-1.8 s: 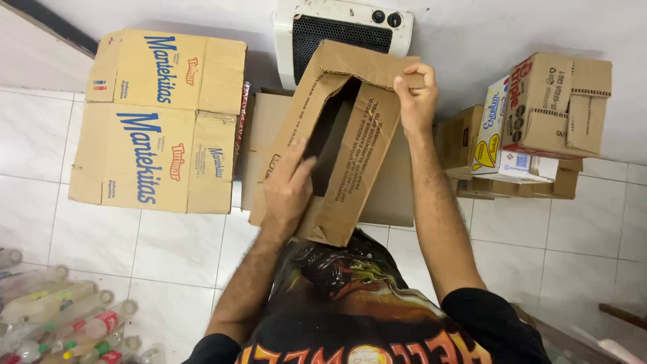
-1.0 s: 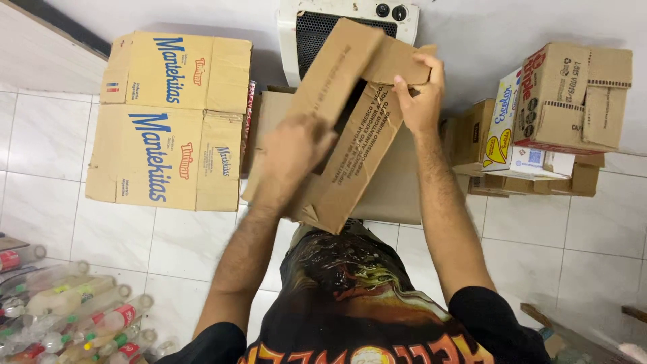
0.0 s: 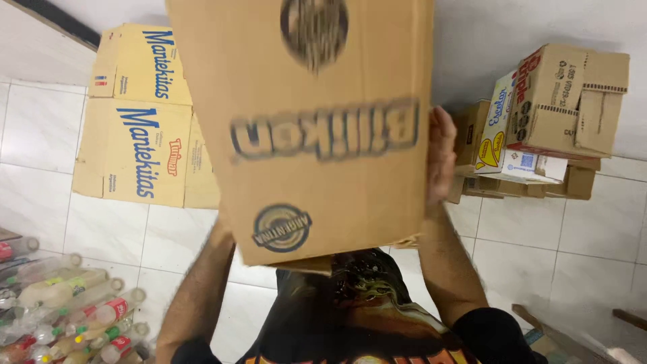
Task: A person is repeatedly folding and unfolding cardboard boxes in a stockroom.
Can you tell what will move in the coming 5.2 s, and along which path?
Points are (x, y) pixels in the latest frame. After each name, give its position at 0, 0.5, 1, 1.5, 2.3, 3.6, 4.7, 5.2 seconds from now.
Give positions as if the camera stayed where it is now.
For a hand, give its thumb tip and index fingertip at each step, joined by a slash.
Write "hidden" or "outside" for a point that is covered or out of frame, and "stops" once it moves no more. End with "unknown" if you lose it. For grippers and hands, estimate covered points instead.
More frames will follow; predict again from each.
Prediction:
brown Billiken cardboard box: (315, 126) (355, 132) (355, 134) (351, 133) (341, 141) (355, 142) (355, 145) (486, 165)
left hand: (268, 215)/(261, 173) (319, 182)/(304, 145) (352, 256)/(345, 206) (341, 171)/(325, 126) (296, 161)/(286, 140) (339, 184)/(332, 166) (297, 208)/(310, 210) (321, 241)/(320, 182)
right hand: (453, 155)/(438, 105) (404, 180)/(405, 156) (399, 175)/(404, 135) (368, 108)/(371, 99) (389, 75)/(385, 72) (385, 100)/(407, 106) (410, 100)/(430, 72) (630, 229)/outside

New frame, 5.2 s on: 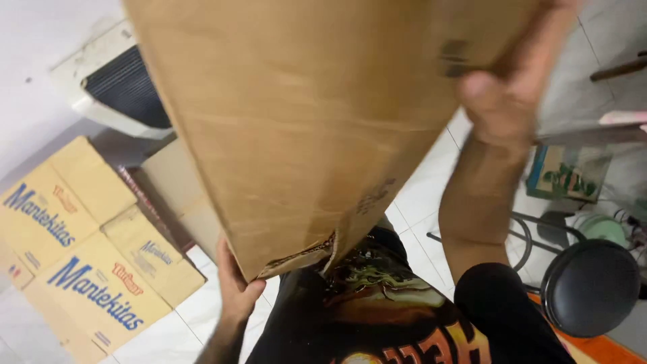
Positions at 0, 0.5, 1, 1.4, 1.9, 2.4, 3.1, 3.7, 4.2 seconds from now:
brown Billiken cardboard box: (318, 121) (636, 29) outside outside outside outside outside outside outside
left hand: (261, 283)/(234, 225) (521, 145)/(480, 47) outside outside outside outside (471, 9)/outside outside outside
right hand: (477, 73)/outside outside outside outside outside outside outside outside outside

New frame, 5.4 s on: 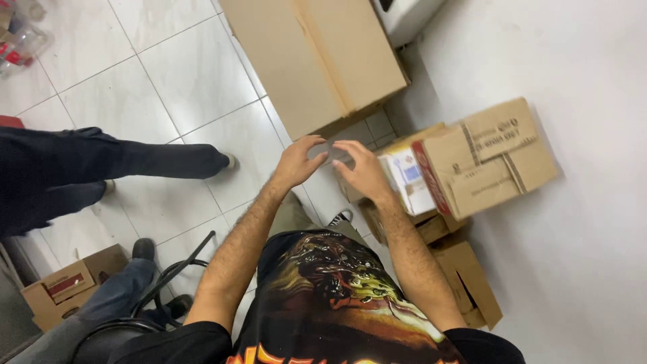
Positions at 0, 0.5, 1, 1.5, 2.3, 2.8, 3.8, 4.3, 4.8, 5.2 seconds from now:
left hand: (327, 154)/(325, 140) (229, 104)/(229, 93) (206, 34)/(208, 26) outside outside outside outside outside outside outside
right hand: (335, 160)/(334, 145) (233, 83)/(239, 74) outside outside outside outside unknown

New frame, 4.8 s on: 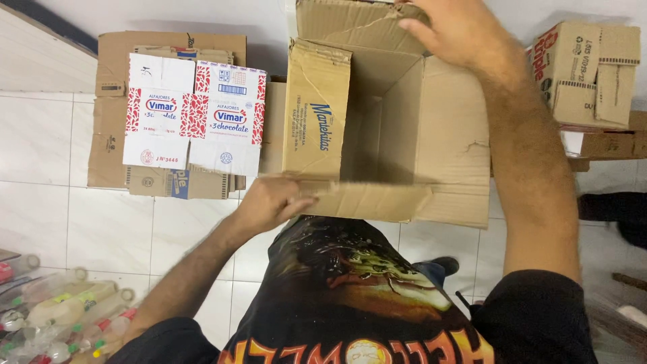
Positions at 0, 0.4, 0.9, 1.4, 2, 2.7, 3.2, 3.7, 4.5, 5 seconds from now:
yellow Mantekitas cardboard box: (379, 121) (358, 124) (353, 125) (367, 115) (356, 117) (348, 136) (348, 142) (362, 126) (354, 123) (353, 117)
left hand: (311, 201)/(296, 203) (307, 159)/(301, 132) (325, 122)/(305, 85) (342, 91)/(309, 21) (348, 77)/(317, 12) (313, 77)/(307, 54) (314, 191)/(302, 145) (286, 212)/(281, 206) (347, 246)/(349, 196) (346, 141)/(323, 110)
right hand: (417, 19)/(433, 3) (446, 67)/(459, 34) (415, 71)/(409, 48) (430, 49)/(417, 53) (398, 60)/(450, 18) (418, 73)/(409, 79) (392, 101)/(396, 109) (495, 171)/(483, 120) (397, 149)/(414, 120) (412, 139)/(406, 117)

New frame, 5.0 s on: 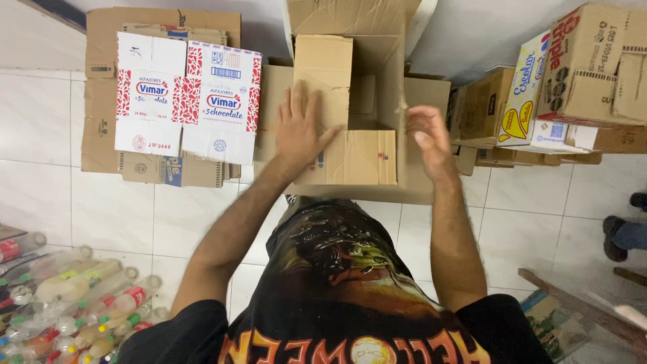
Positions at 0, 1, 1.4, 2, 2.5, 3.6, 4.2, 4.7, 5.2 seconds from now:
yellow Mantekitas cardboard box: (349, 106) (333, 111) (328, 108) (317, 107) (337, 113) (482, 237) (597, 219) outside (633, 106)
left hand: (342, 131)/(319, 97) (310, 94)/(305, 103) (264, 104)/(265, 99) (233, 100)/(242, 101) (263, 178)/(247, 170) (480, 282)/(462, 241) outside/(604, 212) outside outside
right hand: (411, 132)/(406, 108) (393, 40)/(383, 44) (386, 49)/(383, 52) (382, 64)/(381, 64) (383, 86)/(400, 73) (571, 310)/(574, 300) outside outside outside

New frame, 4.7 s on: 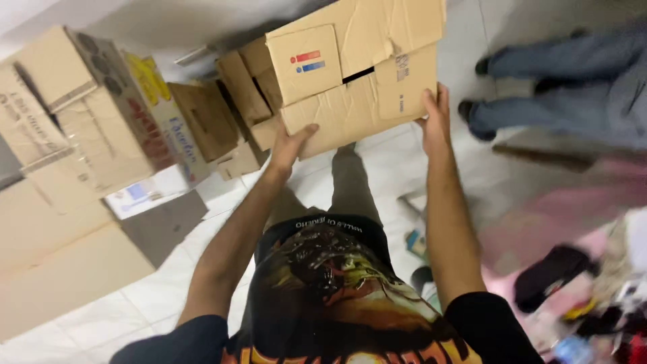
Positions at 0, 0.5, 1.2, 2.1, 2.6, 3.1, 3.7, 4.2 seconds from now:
yellow Mantekitas cardboard box: (356, 76) (340, 19) (350, 2) (350, 2) (350, 2) hidden hidden hidden
left hand: (319, 123)/(299, 114) (327, 40)/(302, 47) (306, 83)/(292, 89) (158, 325)/(160, 309) (95, 355)/(102, 341) outside outside outside
right hand: (424, 89)/(429, 81) (404, 15)/(411, 8) (361, 71)/(359, 44) (154, 319)/(144, 314) (49, 340)/(53, 327) outside outside outside

